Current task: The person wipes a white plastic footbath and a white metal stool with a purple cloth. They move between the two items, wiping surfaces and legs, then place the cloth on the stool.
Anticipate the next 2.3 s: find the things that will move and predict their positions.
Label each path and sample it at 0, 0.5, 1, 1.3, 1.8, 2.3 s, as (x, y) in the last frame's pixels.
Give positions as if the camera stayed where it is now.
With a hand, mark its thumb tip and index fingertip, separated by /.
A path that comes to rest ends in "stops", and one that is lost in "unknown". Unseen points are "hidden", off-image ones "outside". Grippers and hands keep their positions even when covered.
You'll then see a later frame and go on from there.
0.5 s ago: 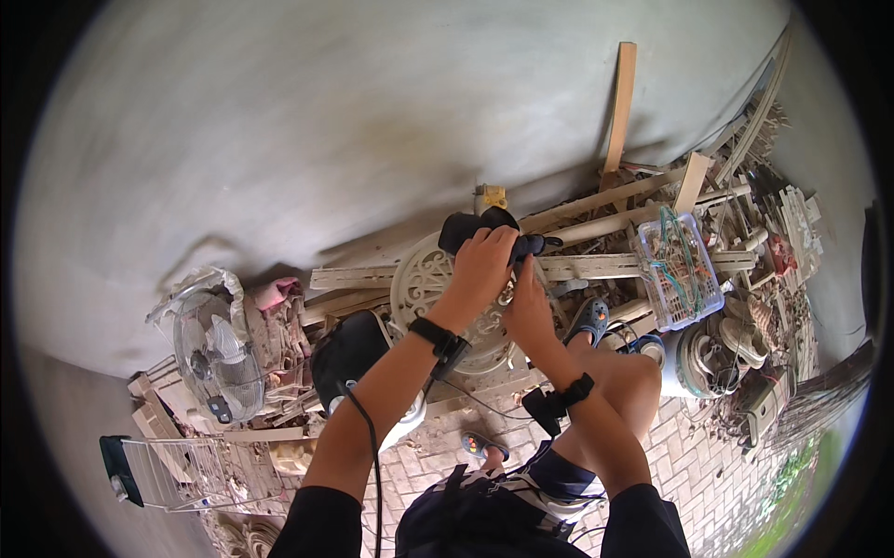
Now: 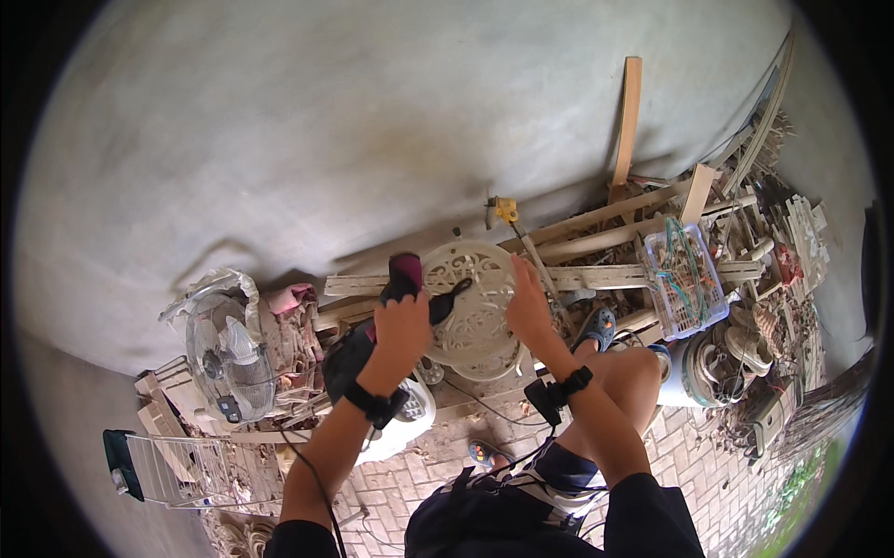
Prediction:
purple and black cloth: (412, 290) (489, 294) (491, 285) (497, 269) (485, 249) (502, 281)
left hand: (425, 326)/(419, 306) (505, 337)/(512, 315) (509, 327)/(517, 308) (520, 306)/(525, 287) (513, 264)/(515, 250) (511, 325)/(522, 303)
right hand: (516, 298)/(516, 257) (528, 277)/(522, 266) (530, 330)/(523, 333) (514, 341)/(518, 342) (512, 341)/(515, 342) (506, 354)/(512, 352)

